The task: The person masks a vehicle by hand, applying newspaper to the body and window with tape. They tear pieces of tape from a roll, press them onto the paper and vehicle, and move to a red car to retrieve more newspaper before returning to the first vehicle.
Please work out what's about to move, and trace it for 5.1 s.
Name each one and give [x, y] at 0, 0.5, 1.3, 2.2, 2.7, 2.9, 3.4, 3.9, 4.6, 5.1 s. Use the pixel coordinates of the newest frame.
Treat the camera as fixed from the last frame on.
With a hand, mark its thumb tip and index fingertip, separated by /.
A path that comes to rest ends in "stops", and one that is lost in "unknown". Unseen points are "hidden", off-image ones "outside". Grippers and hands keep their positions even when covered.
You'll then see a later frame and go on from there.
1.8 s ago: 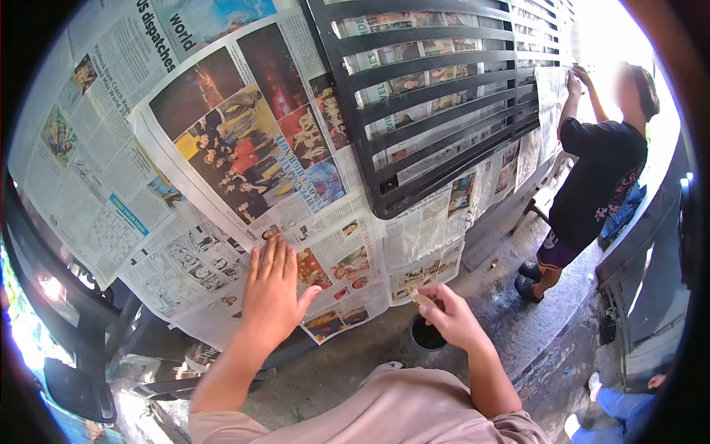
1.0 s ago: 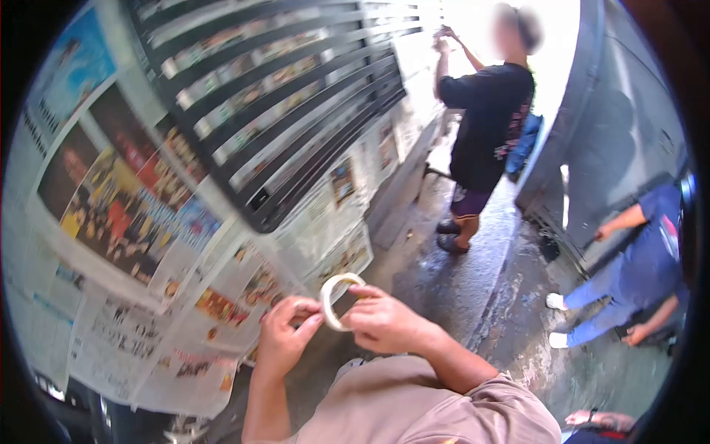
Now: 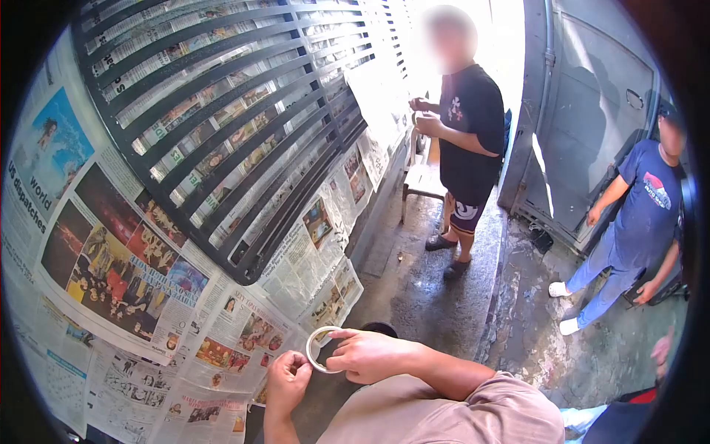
masking tape roll: [325, 349] [310, 330] [156, 291] [156, 296] [208, 317] [283, 392] outside [280, 443] [299, 429] [324, 401]
piece of masking tape: hidden [293, 347] [42, 314] hidden hidden hidden hidden hidden hidden hidden
left hand: [307, 365]/[305, 365] [304, 347]/[296, 344] [82, 308]/[48, 325] unknown
right hand: [344, 371]/[341, 368] [313, 361]/[314, 350] [129, 271]/[95, 232] [121, 270]/[89, 235] [154, 284]/[146, 274] [254, 380]/[255, 377] outside outside [309, 443]/[303, 437] [315, 417]/[316, 407]

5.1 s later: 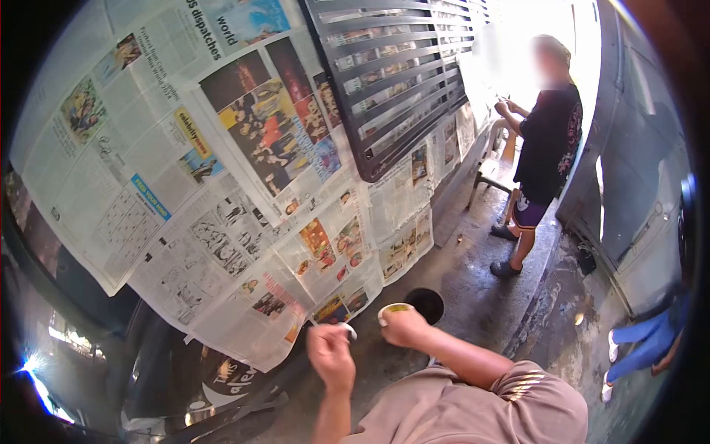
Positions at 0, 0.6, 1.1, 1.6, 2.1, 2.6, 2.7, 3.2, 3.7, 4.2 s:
masking tape roll: [396, 315] [409, 324] [447, 291] [482, 255] [512, 221] [451, 216] [448, 217] [447, 202] [449, 191] [463, 158]
piece of masking tape: [348, 330] [229, 192] hidden hidden hidden hidden hidden hidden hidden hidden
piece of masking tape: hidden hidden hidden hidden hidden hidden hidden hidden [448, 178] [454, 140]
left hand: [336, 327]/[332, 326] [236, 179]/[225, 187] unknown
right hand: [382, 330]/[384, 322] [402, 341]/[403, 333] unknown

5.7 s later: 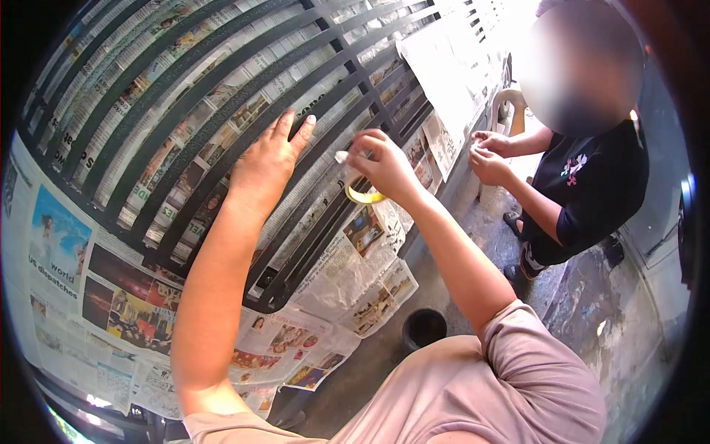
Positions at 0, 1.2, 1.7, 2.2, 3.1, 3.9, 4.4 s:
masking tape roll: [365, 188] [362, 177] [359, 210] [390, 276] [368, 317] [375, 315] [378, 308]
left hand: [279, 155]/[312, 116] [289, 142]/[313, 111] [284, 147]/[309, 115] [290, 153]/[314, 114] [353, 331]/[351, 326] stops
right hand: [347, 159]/[352, 156] [334, 144]/[347, 134] [337, 171]/[325, 159] [357, 222]/[377, 226] [363, 341]/[362, 330] [367, 339]/[363, 328] [372, 333]/[371, 322]

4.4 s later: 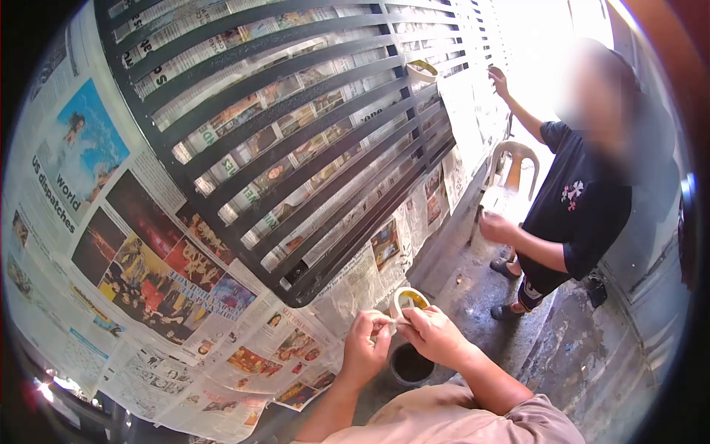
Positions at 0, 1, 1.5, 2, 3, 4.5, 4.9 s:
masking tape roll: [412, 306] [443, 102] [403, 67] [405, 69] [454, 273] [468, 273] [471, 283]
piece of masking tape: [387, 322] [395, 98] [343, 63] hidden hidden hidden hidden
left hand: [391, 327]/[387, 321] [378, 121]/[327, 87] [346, 100]/[332, 72] [338, 100]/[334, 72] [443, 280]/[437, 279] [465, 293]/[458, 282] [469, 293]/[460, 284]
right hand: [404, 332]/[404, 321] [400, 107]/[402, 104] [348, 64]/[353, 62] [341, 61]/[362, 61] [460, 302]/[451, 285] [474, 303]/[470, 291] [487, 301]/[470, 294]

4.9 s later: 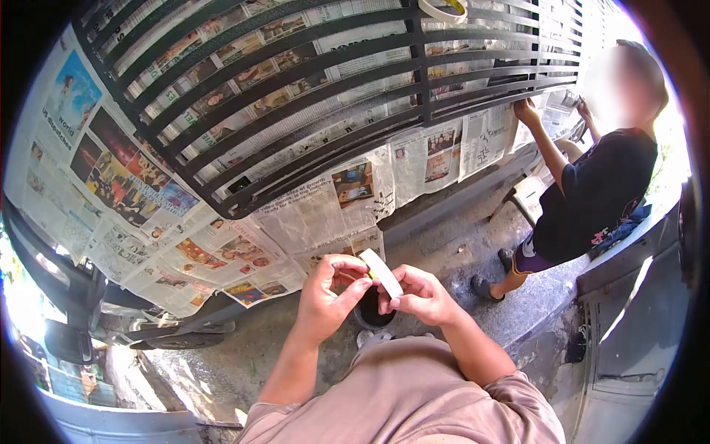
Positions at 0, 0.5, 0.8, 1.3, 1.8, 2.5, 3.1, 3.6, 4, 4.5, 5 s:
masking tape roll: [380, 274] [391, 261] [392, 258] [391, 260] [395, 258] [393, 186] outside outside outside outside [316, 30]
piece of masking tape: hidden hidden hidden hidden hidden [343, 217] outside hidden hidden hidden hidden
left hand: [368, 283]/[361, 269] [368, 279]/[367, 272] [364, 275]/[364, 270] [366, 283]/[363, 282] [369, 277]/[362, 270] [331, 227]/[330, 215] [174, 57]/[149, 48] [179, 43]/[164, 24] [180, 40]/[176, 20] [175, 36]/[173, 30] [173, 39]/[166, 32]
right hand: [391, 303]/[378, 283] [380, 289]/[385, 281] [379, 287]/[382, 277] [381, 293]/[380, 281] [381, 288]/[385, 276] [351, 223]/[361, 210] [233, 4]/outside [188, 18]/[192, 9] [189, 14]/[199, 3] [177, 22]/[184, 8] [248, 99]/[237, 61]

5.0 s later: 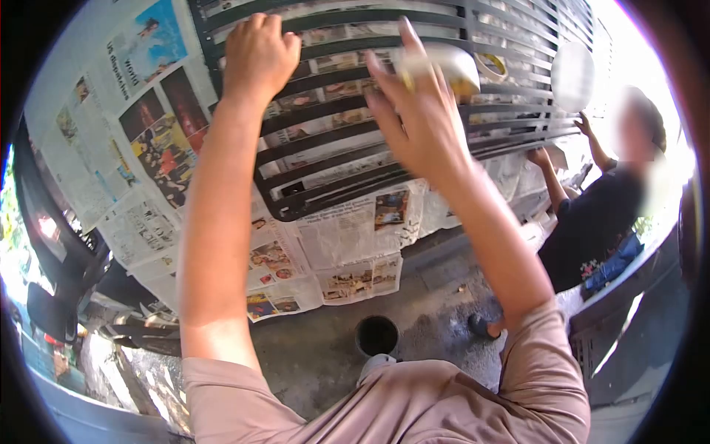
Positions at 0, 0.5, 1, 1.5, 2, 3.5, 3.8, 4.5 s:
masking tape roll: [442, 73] outside hidden hidden hidden hidden hidden outside
left hand: [287, 29]/[276, 21] [293, 26]/[280, 19] [301, 25]/[280, 23] [309, 30]/[278, 18] [307, 32]/[276, 19] [326, 66]/[296, 43] [447, 438]/[451, 424] outside
right hand: [375, 106]/[369, 72] outside outside outside outside outside outside outside

